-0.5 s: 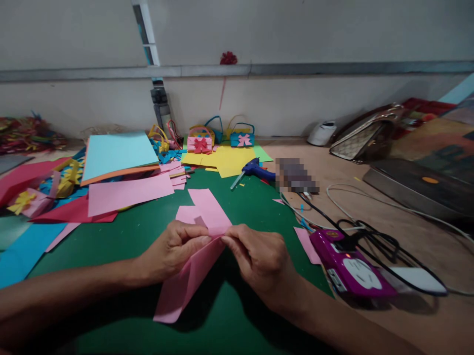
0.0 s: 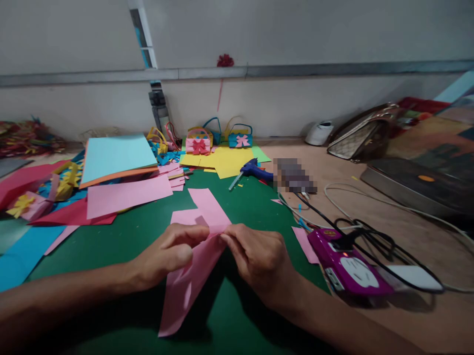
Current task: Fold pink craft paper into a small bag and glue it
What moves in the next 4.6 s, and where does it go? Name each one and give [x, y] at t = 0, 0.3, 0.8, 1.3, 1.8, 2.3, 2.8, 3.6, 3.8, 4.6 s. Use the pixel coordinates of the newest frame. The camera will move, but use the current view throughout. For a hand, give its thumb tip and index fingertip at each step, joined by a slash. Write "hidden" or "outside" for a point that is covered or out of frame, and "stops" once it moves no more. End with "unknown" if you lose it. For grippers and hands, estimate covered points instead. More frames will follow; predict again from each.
creased pink craft paper: [196, 247] [197, 240] [189, 218] [185, 229] [184, 225] [187, 224] [189, 226] [192, 225] [192, 223] [190, 232]
right hand: [224, 236]/[226, 244] [224, 234]/[224, 240] [225, 236]/[226, 245] [229, 249]/[232, 252] [220, 286]/[212, 269] [228, 288]/[214, 268] [231, 285]/[216, 271] [231, 280]/[212, 261] [232, 285]/[214, 265] [229, 285]/[217, 275]

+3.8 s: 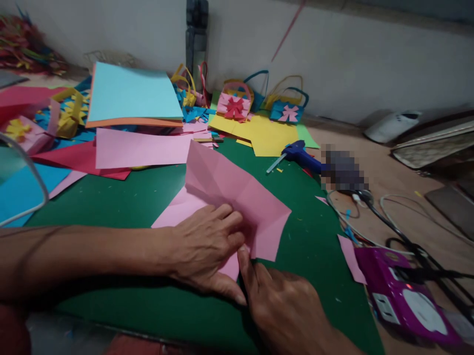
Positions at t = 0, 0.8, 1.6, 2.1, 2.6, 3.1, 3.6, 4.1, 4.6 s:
creased pink craft paper: [221, 204] [219, 214] [211, 212] [229, 198] [256, 197] [269, 205] [279, 215] [286, 217] [270, 215]
left hand: [250, 313]/[232, 247] [204, 304]/[209, 255] [223, 277]/[235, 257] [209, 240]/[252, 233] [237, 225]/[246, 217] [246, 238]/[259, 230] [280, 271]/[313, 265] [294, 274]/[365, 259] [231, 266]/[272, 242]
right hand: [262, 285]/[242, 257] [256, 282]/[243, 268] [254, 276]/[247, 272] [259, 294]/[242, 262] [260, 263]/[253, 250] [277, 243]/[265, 232] [282, 255]/[266, 237] [280, 254]/[262, 236] [286, 259]/[263, 238]

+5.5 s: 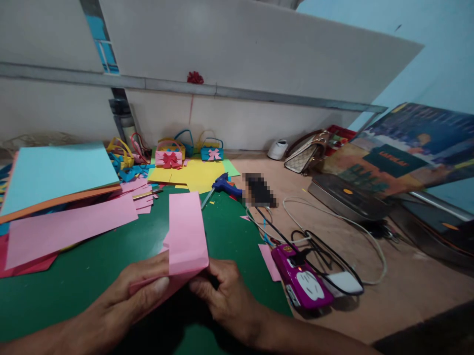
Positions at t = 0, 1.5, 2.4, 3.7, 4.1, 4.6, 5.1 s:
creased pink craft paper: [183, 249] [173, 252] [154, 222] [143, 259] [149, 256] [142, 259] [140, 259]
left hand: [159, 287]/[176, 261] [173, 267]/[189, 258] [168, 272]/[184, 271] [168, 301]/[170, 291] [171, 286]/[167, 286] [171, 282]/[169, 285] [172, 282]/[169, 286]
right hand: [187, 280]/[177, 276] [196, 261]/[202, 261] [193, 278]/[197, 286] [202, 294]/[184, 279] [204, 295]/[185, 283] [202, 304]/[183, 282] [200, 304]/[182, 282]

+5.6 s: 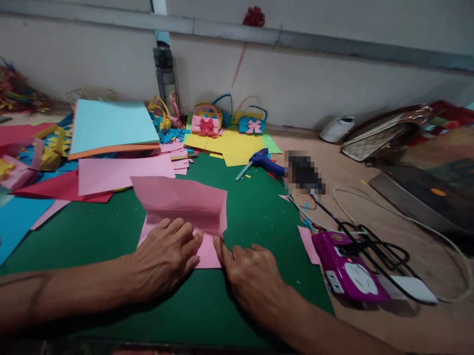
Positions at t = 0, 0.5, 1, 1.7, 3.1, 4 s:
creased pink craft paper: [183, 219] [187, 221] [193, 203] [194, 201] [203, 211] [200, 211]
left hand: [197, 254]/[200, 241] [197, 279]/[199, 253] [215, 260]/[217, 250] [177, 253]/[192, 240] unknown
right hand: [232, 264]/[215, 242] [238, 253]/[221, 237] [231, 247]/[218, 238] [200, 270]/[191, 249] [230, 227]/[225, 233] [232, 230]/[225, 222]

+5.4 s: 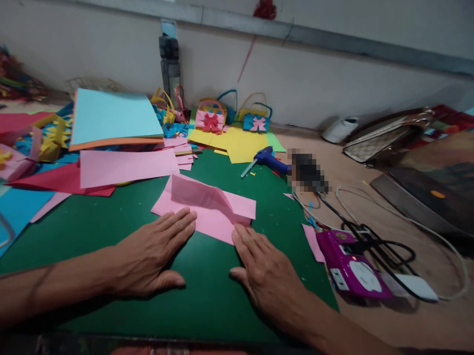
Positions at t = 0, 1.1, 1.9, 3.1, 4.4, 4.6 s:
creased pink craft paper: [205, 207] [209, 204] [213, 220] [210, 216] [212, 210] [214, 210]
left hand: [183, 283]/[199, 225] [194, 215]/[201, 209] [186, 225]/[194, 224] [173, 231]/[176, 240] [172, 246]/[190, 222] [176, 249]/[194, 229]
right hand: [228, 265]/[229, 233] [228, 232]/[225, 227] [220, 264]/[209, 261] [192, 282]/[183, 252] [186, 273]/[194, 241] [185, 275]/[198, 246]

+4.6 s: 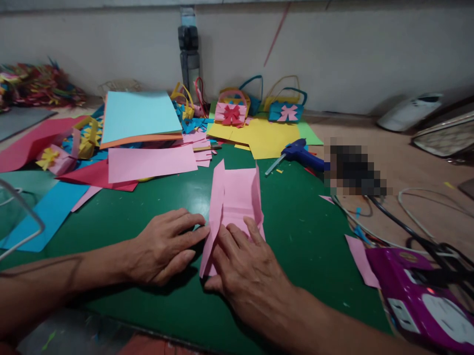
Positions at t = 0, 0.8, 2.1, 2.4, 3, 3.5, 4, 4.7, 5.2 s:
left hand: [191, 252]/[211, 232] [199, 236]/[212, 229] [196, 226]/[205, 227] [195, 228]/[203, 230] [195, 232]/[200, 230] [205, 261]/[215, 242] [206, 262]/[213, 245] [211, 290]/[223, 252] [223, 212]/[234, 218]
right hand: [200, 279]/[215, 249] [234, 259]/[215, 250] [225, 262]/[208, 240] [218, 272]/[206, 247] [228, 268]/[213, 247] [227, 275]/[221, 261] [252, 244]/[234, 242] [230, 232]/[229, 226] [231, 274]/[220, 249]

